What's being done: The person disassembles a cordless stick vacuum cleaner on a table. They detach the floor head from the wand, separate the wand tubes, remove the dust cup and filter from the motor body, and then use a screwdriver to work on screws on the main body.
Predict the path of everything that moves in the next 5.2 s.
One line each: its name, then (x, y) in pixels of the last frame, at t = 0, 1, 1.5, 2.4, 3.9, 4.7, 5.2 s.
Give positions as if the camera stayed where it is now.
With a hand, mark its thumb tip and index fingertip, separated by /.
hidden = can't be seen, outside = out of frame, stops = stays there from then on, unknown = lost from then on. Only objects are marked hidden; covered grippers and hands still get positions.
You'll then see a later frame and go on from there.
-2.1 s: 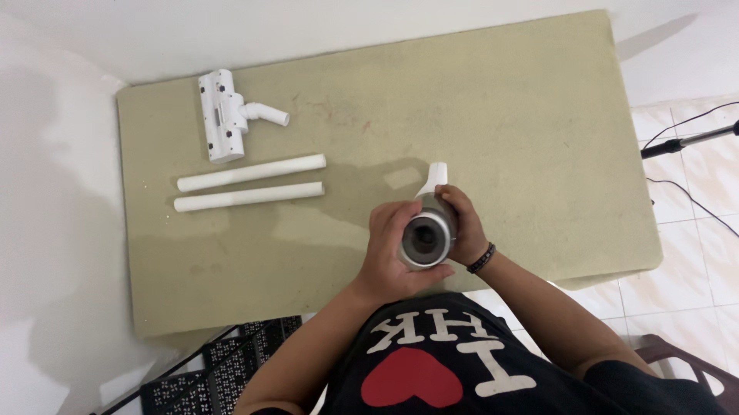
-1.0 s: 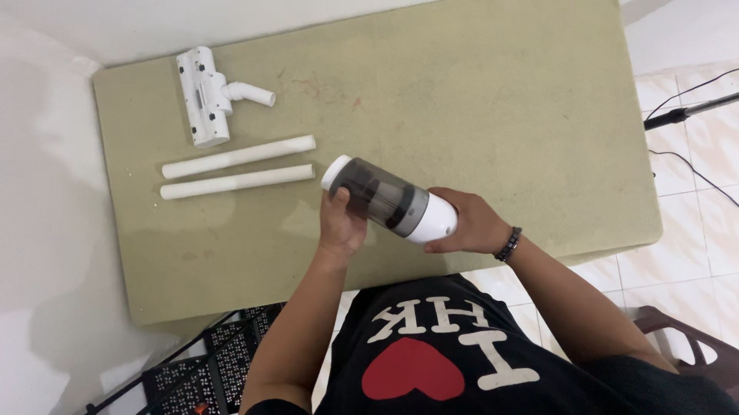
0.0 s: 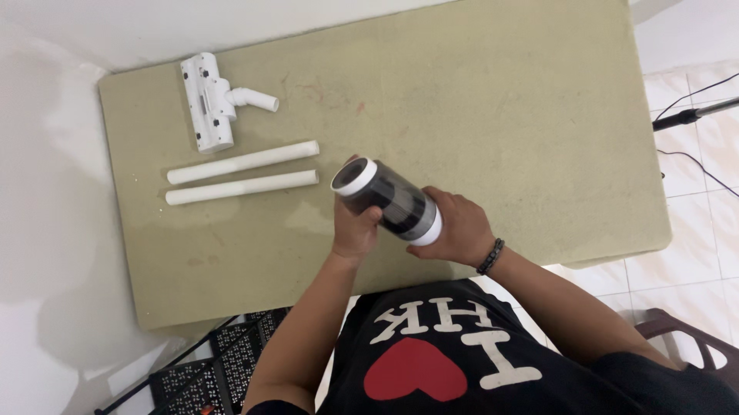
translucent grey dust cup with white rim: (382, 199) (378, 198) (380, 182) (387, 193) (381, 178) (388, 184) (399, 189)
white vacuum motor body with handle: (428, 228) (454, 249) (441, 223) (441, 246) (457, 226) (476, 201) (470, 195)
black conical pleated filter: hidden (396, 214) (399, 212) (404, 209) (390, 198) (392, 189) (402, 195)
left hand: (376, 212)/(361, 161) (374, 219)/(387, 162) (383, 191)/(362, 158) (393, 206)/(386, 157) (373, 182)/(380, 152) (356, 165)/(379, 161) (376, 165)/(390, 164)
right hand: (412, 249)/(422, 190) (444, 244)/(406, 224) (417, 240)/(433, 190) (428, 246)/(410, 204) (445, 234)/(428, 190) (456, 192)/(485, 164) (451, 180)/(469, 170)

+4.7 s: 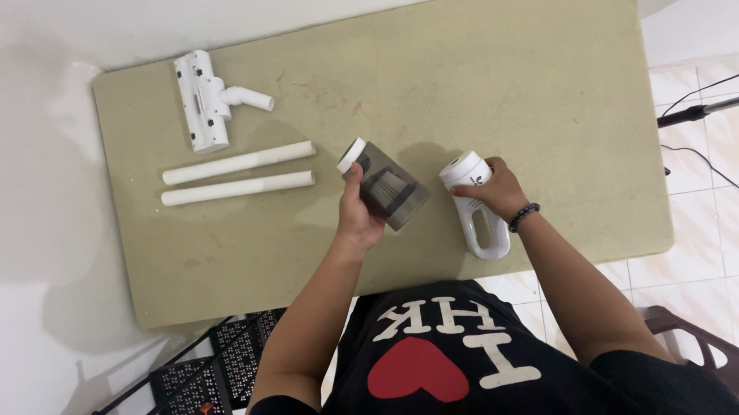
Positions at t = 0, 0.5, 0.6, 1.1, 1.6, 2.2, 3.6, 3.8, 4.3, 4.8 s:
translucent grey dust cup with white rim: (385, 186) (396, 190) (397, 191) (401, 192) (405, 203) (412, 206) (442, 184) (436, 189) stops
white vacuum motor body with handle: (475, 202) (470, 196) (469, 191) (466, 188) (458, 186) (453, 231) stops
black conical pleated filter: (389, 190) (399, 197) (400, 198) hidden hidden hidden (439, 189) (434, 195) stops
left hand: (351, 166)/(376, 162) (372, 167)/(387, 164) (377, 169)/(389, 164) (413, 204)/(393, 168) (417, 230)/(398, 179) (420, 227)/(405, 179) (437, 229)/(434, 209) (437, 227)/(430, 220) (425, 226)/(429, 216) (426, 222)/(429, 213)
right hand: (455, 193)/(485, 164) (449, 181)/(469, 170) (450, 174)/(477, 160) (456, 179)/(494, 147) (456, 197)/(485, 154) (428, 233)/(433, 172) (484, 146)/(438, 151) (480, 151)/(436, 155) (481, 155)/(448, 155) (479, 150)/(447, 153)

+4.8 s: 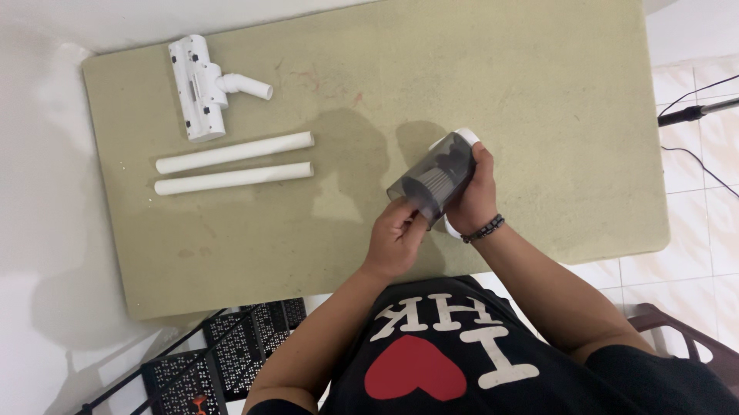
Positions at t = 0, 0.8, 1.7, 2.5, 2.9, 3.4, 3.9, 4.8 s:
translucent grey dust cup with white rim: (436, 178) (446, 165) (451, 161) (453, 162) (446, 168) (432, 170) (438, 178) (427, 185)
black conical pleated filter: (432, 186) (429, 181) (424, 183) (384, 211) (375, 213) (366, 196) (373, 204) (370, 204)
left hand: (426, 216)/(429, 207) (418, 230)/(429, 186) (412, 234)/(422, 184) (359, 213)/(374, 218) (351, 214)/(363, 221) (354, 203)/(366, 203) (371, 214)/(360, 201) (408, 219)/(400, 190)
right hand: (481, 144)/(448, 146) (489, 140)/(460, 140) (498, 135)/(471, 133) (496, 129)/(464, 130) (476, 120)/(433, 137) (464, 125)/(433, 138) (464, 132)/(429, 145) (446, 141)/(418, 149)

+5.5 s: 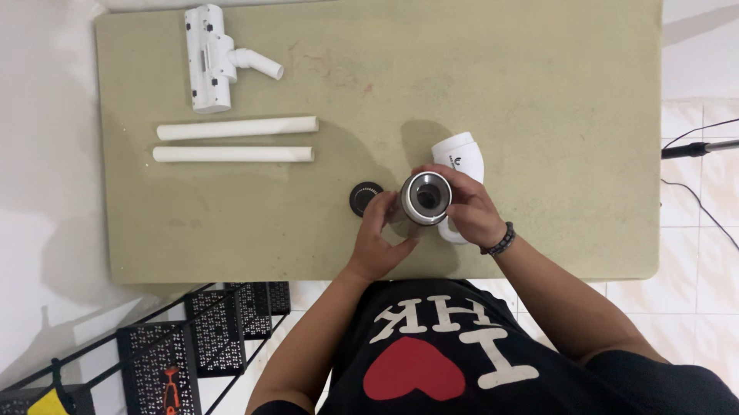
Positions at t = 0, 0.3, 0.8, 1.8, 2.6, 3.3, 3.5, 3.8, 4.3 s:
translucent grey dust cup with white rim: (423, 202) (419, 199) (419, 199) (431, 172) (356, 140) (321, 59) (321, 49) (321, 32) (318, 29)
left hand: (415, 239)/(392, 192) (412, 244)/(391, 193) (425, 243)/(391, 190) (436, 221)/(404, 170) (339, 173)/(335, 139) (345, 91)/(311, 48) (339, 81)/(306, 39) (340, 61)/(309, 25) (331, 70)/(298, 27)
right hand: (448, 210)/(430, 167) (444, 210)/(439, 190) (449, 189)/(445, 182) (455, 124)/(424, 139) (393, 112)/(369, 121) (349, 97)/(366, 57) (346, 93)/(357, 52) (348, 81)/(353, 28) (350, 85)/(360, 37)

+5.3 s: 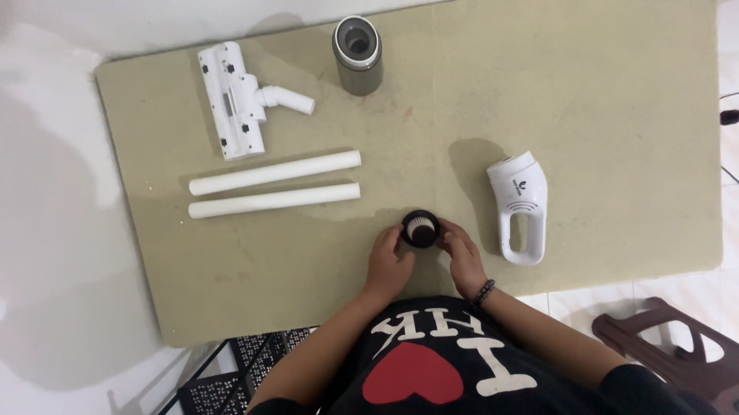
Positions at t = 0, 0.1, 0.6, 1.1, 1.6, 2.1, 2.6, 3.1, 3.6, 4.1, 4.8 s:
white vacuum motor body with handle: (520, 205) (520, 205) (520, 205) (520, 205) (520, 205) (520, 205) (518, 215) (491, 247) (482, 268) (481, 282) (469, 279)
black conical pleated filter: (420, 229) (417, 223) (388, 131) (374, 124) stops
left hand: (408, 251)/(400, 225) (404, 246)/(398, 219) (375, 154)/(371, 132) (363, 143)/(359, 125) (383, 194)/(381, 174) (468, 227)/(453, 194) (507, 202)/(472, 173) (506, 265)/(464, 223) (505, 292)/(449, 253) (489, 300)/(445, 270) (463, 275)/(430, 228)
right hand: (450, 235)/(439, 221) (448, 227)/(436, 214) (424, 127)/(408, 120) (400, 116)/(388, 116) (414, 205)/(410, 195) (522, 235)/(560, 218) (518, 240)/(518, 204) (499, 255)/(491, 221) (462, 267)/(454, 229) (455, 259)/(434, 233) (468, 286)/(452, 281)

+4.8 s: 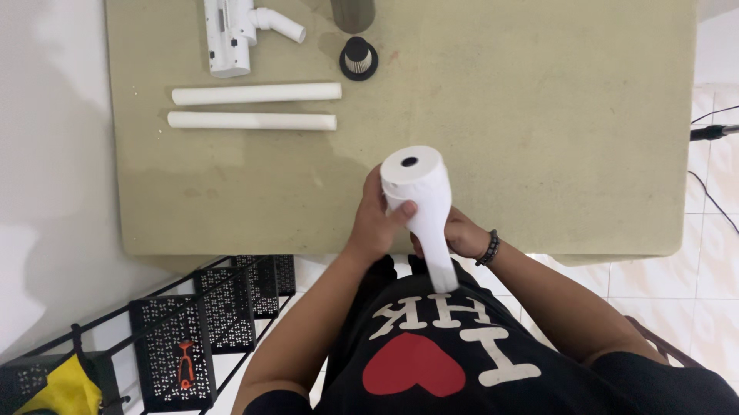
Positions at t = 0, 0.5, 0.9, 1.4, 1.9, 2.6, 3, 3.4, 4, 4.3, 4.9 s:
white vacuum motor body with handle: (421, 207) (438, 220) (439, 218) (439, 222) (423, 203) (421, 185) (418, 174) (416, 175) (415, 170) (413, 165) (418, 164)
left hand: (416, 201)/(394, 161) (402, 213)/(410, 161) (408, 204)/(399, 170) (414, 208)/(390, 186) (370, 192)/(380, 180) (382, 184)/(364, 177) (383, 170)/(378, 174) (390, 165)/(369, 170) (388, 166)/(362, 162) (386, 178)/(362, 168) (400, 197)/(382, 181)
right hand: (426, 230)/(413, 228) (451, 243)/(417, 253) (455, 240)/(411, 255) (461, 240)/(415, 261) (447, 189)/(421, 207) (471, 172)/(474, 168) (461, 162)/(467, 154) (458, 167)/(462, 169) (456, 165)/(462, 154) (454, 189)/(463, 163) (443, 206)/(442, 189)

